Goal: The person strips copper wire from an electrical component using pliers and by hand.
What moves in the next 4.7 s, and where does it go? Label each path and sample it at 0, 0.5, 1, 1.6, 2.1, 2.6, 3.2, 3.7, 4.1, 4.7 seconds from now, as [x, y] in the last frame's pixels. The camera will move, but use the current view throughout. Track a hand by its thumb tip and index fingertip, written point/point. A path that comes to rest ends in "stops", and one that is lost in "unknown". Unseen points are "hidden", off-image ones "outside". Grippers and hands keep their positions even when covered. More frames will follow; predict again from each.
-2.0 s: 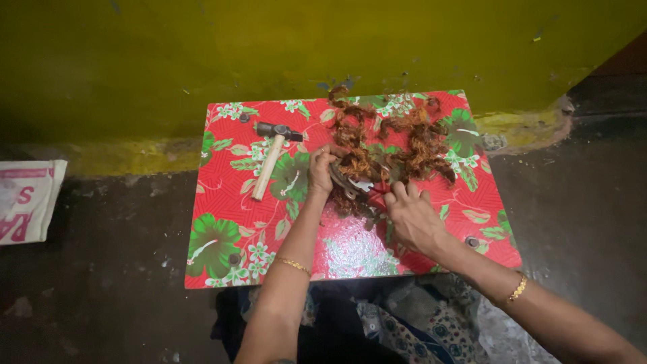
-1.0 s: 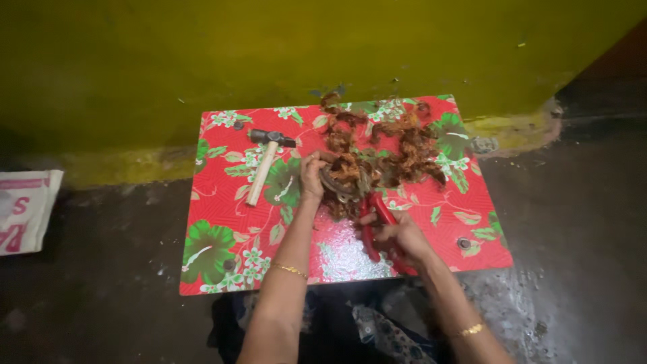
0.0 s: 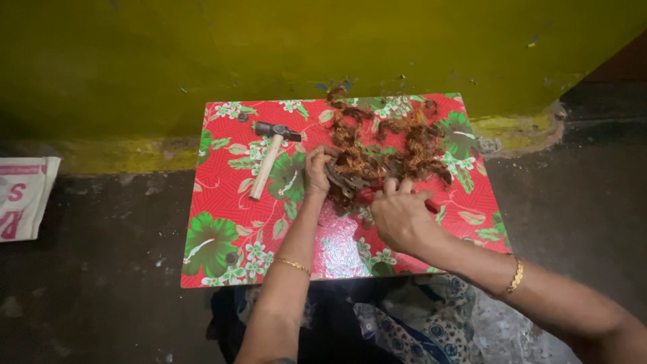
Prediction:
red-handled pliers: [376, 196] [373, 202] [377, 197] [376, 201] [386, 195] [383, 191] [380, 200] [361, 213] [378, 202] [374, 198]
left hand: [326, 157]/[335, 156] [322, 154]/[332, 155] [321, 156]/[332, 156] [327, 155]/[337, 157] [338, 156]/[343, 158] [343, 158]/[344, 159] [336, 158]/[339, 157] [325, 158]/[329, 157] stops
right hand: [386, 213]/[393, 201] [380, 231]/[376, 228] [385, 217]/[384, 200] [396, 226]/[396, 210] [409, 216]/[408, 203] [405, 207]/[407, 204] [391, 225]/[381, 221] [359, 240]/[358, 228] [392, 230]/[389, 204] [389, 222]/[391, 203]

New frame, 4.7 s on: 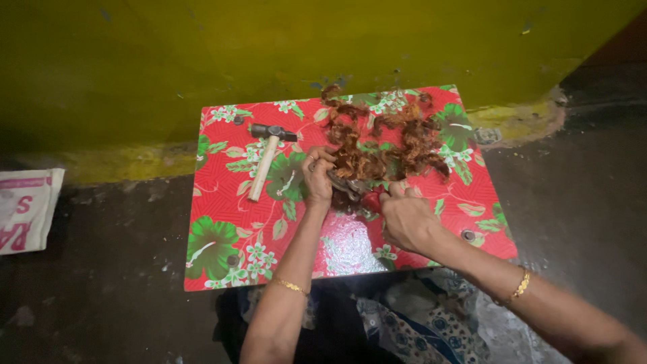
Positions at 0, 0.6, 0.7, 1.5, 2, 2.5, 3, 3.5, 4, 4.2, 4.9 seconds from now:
red-handled pliers: [373, 200] [370, 200] [365, 207] [373, 198] [367, 201] [361, 209] [376, 197] [371, 191] [362, 199] [366, 207] [376, 203]
round metal motor stator with copper windings: [350, 177] [344, 171] [343, 170] [347, 172] [342, 175] [341, 173] [344, 175] [343, 177] [338, 169] [337, 172] [341, 176]
left hand: [326, 163]/[331, 162] [322, 154]/[330, 154] [320, 154]/[328, 154] [322, 155]/[328, 155] [322, 159]/[328, 156] [320, 158]/[326, 156] [320, 159]/[326, 158] [320, 159]/[327, 159] [313, 157]/[322, 158] [313, 158]/[319, 160] [319, 161]/[325, 161]
right hand: [389, 223]/[390, 204] [367, 233]/[360, 211] [367, 236]/[356, 217] [381, 224]/[387, 197] [381, 223]/[377, 205] [373, 234]/[372, 227] [390, 224]/[384, 196] [389, 214]/[387, 192] [360, 228]/[362, 219] [374, 232]/[370, 219] [387, 232]/[384, 204]

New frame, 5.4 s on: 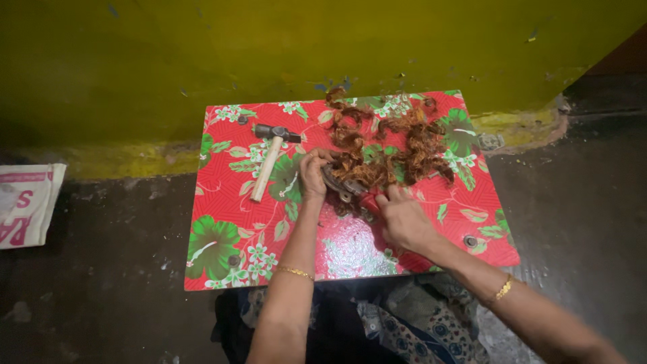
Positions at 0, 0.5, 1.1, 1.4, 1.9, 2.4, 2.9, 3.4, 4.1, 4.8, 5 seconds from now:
red-handled pliers: [371, 200] [377, 202] [374, 192] [365, 194] [394, 204] [409, 204] [401, 200] [410, 190] [381, 205] [379, 200] [372, 202]
tangled pile of copper wire: [420, 144] [420, 144] [420, 144] [420, 144] [420, 144] [434, 139] stops
left hand: [321, 161]/[327, 161] [318, 161]/[325, 162] [321, 162]/[327, 163] [319, 159]/[327, 163] [320, 160]/[327, 162] [323, 163]/[330, 164] [320, 161]/[327, 160] [338, 163]/[322, 144] [327, 165]/[325, 154] stops
right hand: [386, 223]/[379, 202] [393, 225]/[391, 205] [390, 218]/[379, 191] [379, 219]/[369, 196] [405, 220]/[399, 212] [421, 227]/[406, 219] [407, 234]/[396, 220] [404, 225]/[391, 201] [396, 236]/[397, 210] [398, 224]/[395, 203] [385, 224]/[379, 208]

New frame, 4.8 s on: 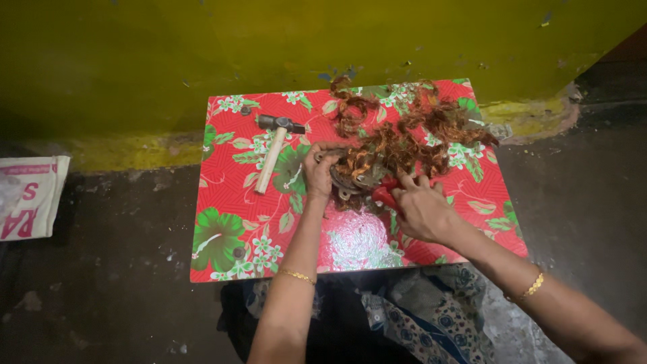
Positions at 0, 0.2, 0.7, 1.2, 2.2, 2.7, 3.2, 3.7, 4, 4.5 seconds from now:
red-handled pliers: [384, 193] [377, 195] [376, 194] [370, 215] [380, 206] [380, 206] [384, 195] [374, 203] [372, 209] [364, 215]
right hand: [403, 218]/[400, 196] [390, 218]/[384, 201] [393, 213]/[390, 200] [384, 237]/[382, 232] [392, 240]/[389, 207] [392, 232]/[393, 203] [399, 224]/[393, 199] [389, 223]/[385, 211] [383, 238]/[378, 230] [373, 238]/[370, 235]

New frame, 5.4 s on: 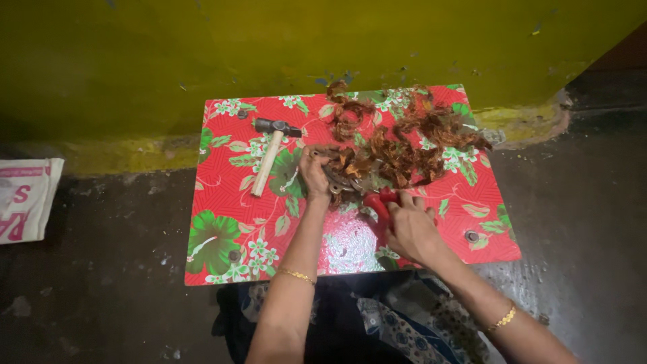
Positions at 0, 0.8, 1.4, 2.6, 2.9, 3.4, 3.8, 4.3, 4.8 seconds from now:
red-handled pliers: [379, 203] [374, 194] [374, 195] [377, 200] [375, 193] [374, 195] [369, 205] [390, 200] [416, 189]
right hand: [389, 229]/[389, 202] [393, 214]/[389, 195] [391, 227]/[385, 221] [389, 227]/[389, 201] [394, 217]/[390, 196] [392, 225]/[385, 194] [384, 226]/[376, 205] [394, 222]/[388, 209] [425, 221]/[419, 217]

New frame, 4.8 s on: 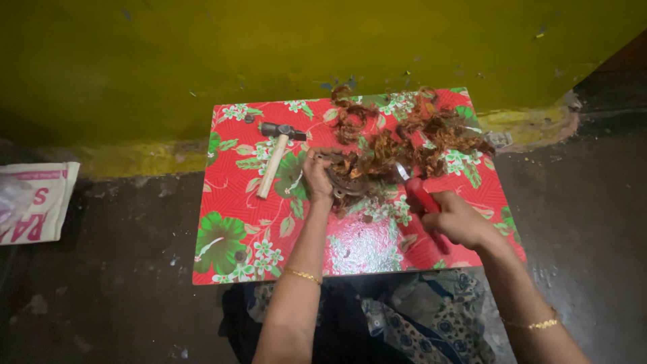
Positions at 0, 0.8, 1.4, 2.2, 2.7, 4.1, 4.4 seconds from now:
red-handled pliers: [417, 191] [375, 209] [379, 204] [364, 206] [366, 215] [369, 202] [359, 215]
right hand: [426, 223]/[420, 219] [394, 233]/[394, 214] [393, 229]/[395, 210] [376, 235]/[369, 223] [373, 239]/[367, 228] [369, 230]/[366, 223] [363, 238]/[363, 231]

